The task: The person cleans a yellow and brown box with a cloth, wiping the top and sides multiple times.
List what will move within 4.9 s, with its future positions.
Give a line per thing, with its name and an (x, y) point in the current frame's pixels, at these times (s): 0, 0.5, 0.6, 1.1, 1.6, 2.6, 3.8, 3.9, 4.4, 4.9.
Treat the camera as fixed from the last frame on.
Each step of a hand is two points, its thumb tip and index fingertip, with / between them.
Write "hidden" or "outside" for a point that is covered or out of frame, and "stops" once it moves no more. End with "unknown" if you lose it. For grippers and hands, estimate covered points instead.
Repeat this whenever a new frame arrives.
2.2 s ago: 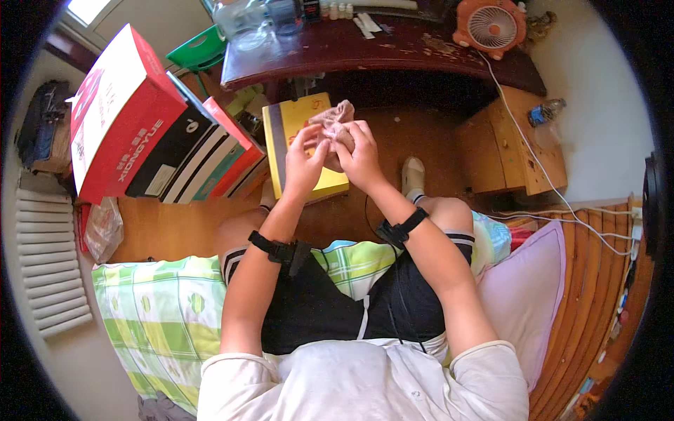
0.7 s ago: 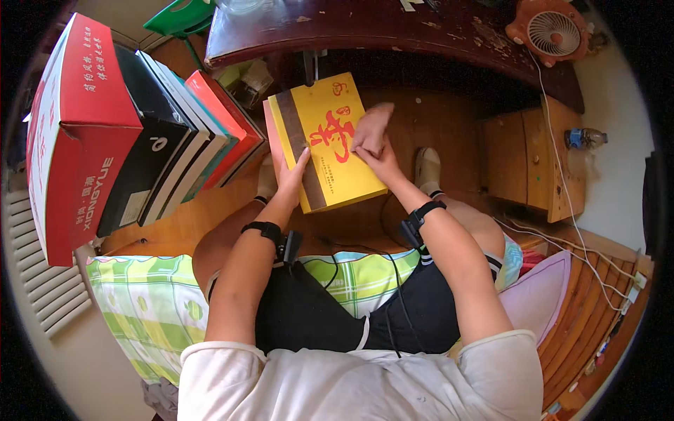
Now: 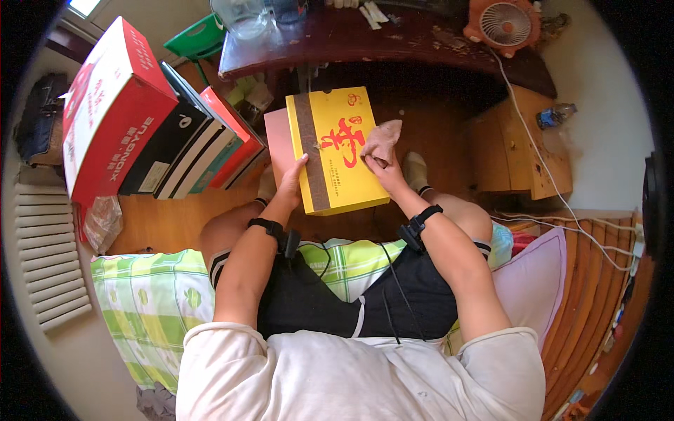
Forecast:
yellow box with brown stripe: (337, 148) (336, 113) (337, 105) (343, 89) (352, 91) stops
pinkish-brown cloth: (381, 140) (398, 104) (400, 94) (398, 74) (314, 53) (337, 29) (319, 24) (310, 25) (343, 15) (300, 28)
left hand: (305, 156)/(315, 159) (300, 130)/(306, 126) (303, 122)/(308, 120) (311, 103)/(320, 106) (314, 99)/(325, 103) (313, 84)/(326, 94) (315, 83)/(320, 83) (316, 83)/(319, 83) (313, 86)/(316, 85) (310, 86)/(314, 87)
right hand: (365, 158)/(373, 138) (378, 124)/(394, 98) (381, 115)/(398, 89) (385, 99)/(400, 73) (345, 79)/(338, 62) (341, 39)/(348, 31) (333, 24)/(325, 18) (323, 29)/(317, 23) (359, 19)/(354, 11) (296, 42)/(288, 30)

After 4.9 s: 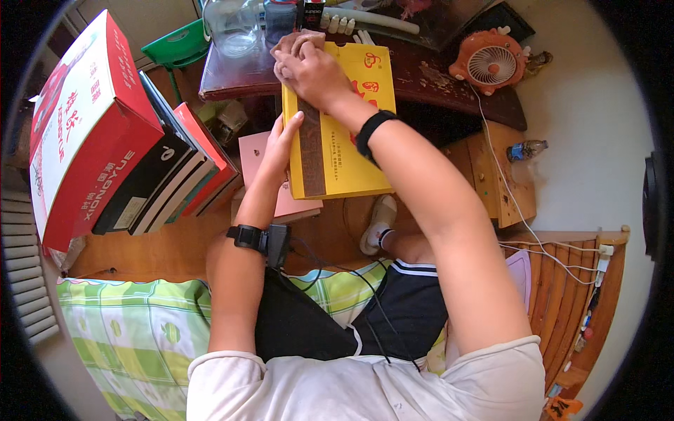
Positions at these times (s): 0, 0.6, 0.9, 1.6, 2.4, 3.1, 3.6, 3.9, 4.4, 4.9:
pinkish-brown cloth: (295, 47) (327, 56) (331, 57) (348, 66) (341, 74) (298, 53) (302, 65) (302, 40) (296, 46) (298, 44)
left hand: (298, 114)/(297, 112) (300, 110)/(303, 109) (298, 112)/(299, 109) (295, 114)/(294, 111) (302, 107)/(301, 104) (308, 106)/(306, 106) stops
right hand: (288, 63)/(281, 48) (324, 76)/(323, 66) (341, 71)/(333, 56) (350, 79)/(352, 59) (340, 90)/(341, 70) (301, 66)/(294, 48) (302, 79)/(302, 69) (304, 39)/(307, 30) (297, 55)/(299, 44) (299, 54)/(304, 43)

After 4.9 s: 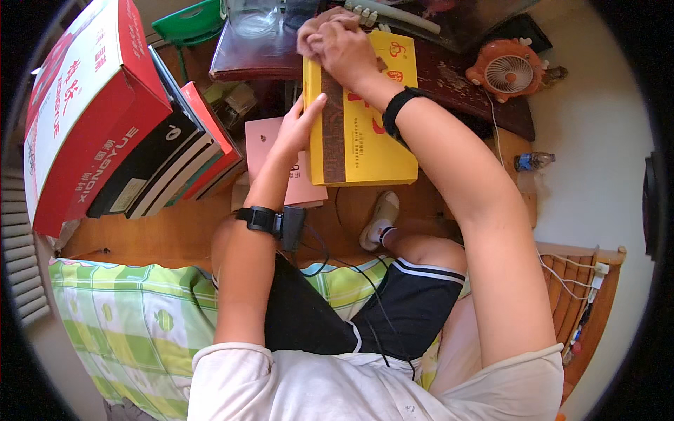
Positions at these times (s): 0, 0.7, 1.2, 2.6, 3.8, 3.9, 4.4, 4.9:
yellow box with brown stripe: (360, 107) (362, 106) (366, 103) (377, 107) (356, 104) (356, 104) (367, 105) (362, 103)
pinkish-brown cloth: (319, 31) (364, 35) (364, 25) (397, 38) (330, 24) (323, 28) (378, 54) (329, 67)
left hand: (323, 97)/(318, 92) (321, 92)/(318, 91) (325, 90)/(318, 91) (336, 89)/(329, 93) (308, 92)/(317, 99) (304, 91)/(315, 98) (315, 91)/(324, 93) (310, 86)/(323, 89)
right hand: (319, 40)/(325, 30) (373, 39)/(371, 25) (370, 22)/(371, 21) (392, 31)/(385, 25) (327, 29)/(323, 12) (317, 43)/(313, 24) (382, 69)/(382, 48) (330, 80)/(335, 63)

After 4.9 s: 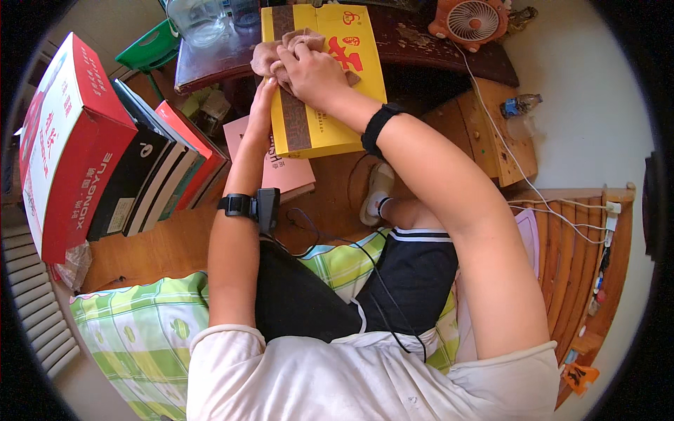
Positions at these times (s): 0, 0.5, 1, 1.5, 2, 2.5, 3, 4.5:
pinkish-brown cloth: (279, 55) (276, 13) (284, 56) (337, 12) (273, 21) (268, 35) (342, 20) (346, 16)
right hand: (283, 67)/(284, 49) (282, 18)/(280, 6) (293, 71)/(283, 50) (337, 24)/(339, 6) (279, 34)/(271, 14) (264, 55)/(266, 26) (345, 37)/(346, 11) (349, 28)/(357, 6)

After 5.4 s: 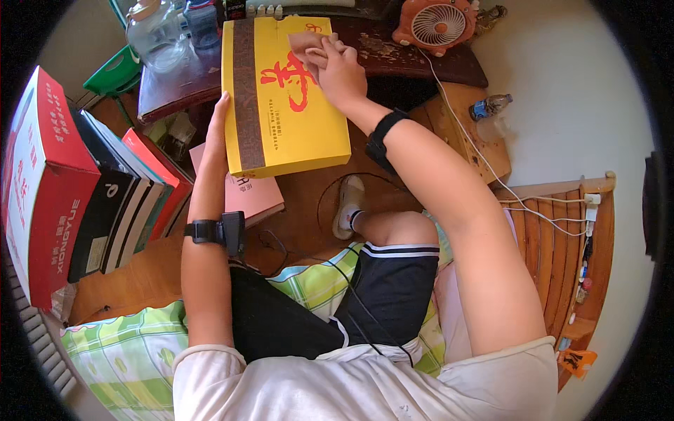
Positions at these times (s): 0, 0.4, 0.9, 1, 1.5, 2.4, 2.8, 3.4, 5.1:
pinkish-brown cloth: (310, 49) (305, 36) (305, 70) (307, 66) (301, 32) (285, 55) (278, 28) (250, 58) (236, 118)
right hand: (314, 63)/(322, 40) (310, 48)/(320, 27) (314, 82)/(321, 57) (315, 79)/(324, 55) (307, 44)/(320, 27) (293, 69)/(294, 44) (287, 36)/(288, 14) (263, 67)/(259, 43) (254, 148)/(241, 123)

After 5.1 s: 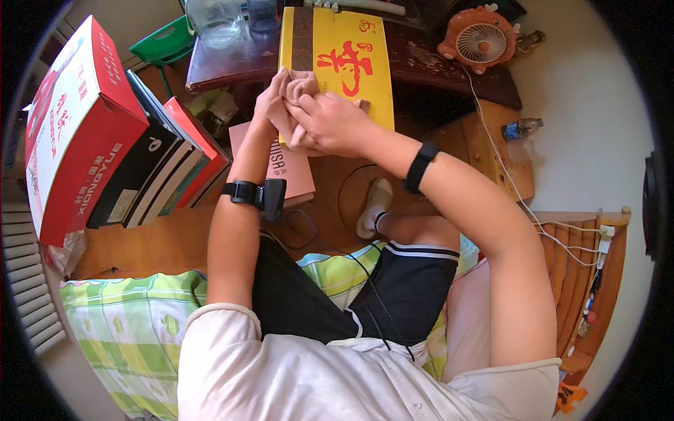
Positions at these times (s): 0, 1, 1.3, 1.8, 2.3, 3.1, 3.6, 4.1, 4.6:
pinkish-brown cloth: (289, 101) (327, 43) (330, 46) (330, 82) (360, 18) (368, 49) (379, 59) (382, 105) (379, 57)
right hand: (301, 133)/(292, 106) (338, 56)/(335, 31) (333, 58)/(331, 44) (338, 100)/(336, 86) (361, 20)/(366, 10) (363, 61)/(380, 44) (379, 47)/(389, 51) (380, 87)/(382, 88) (372, 47)/(372, 56)

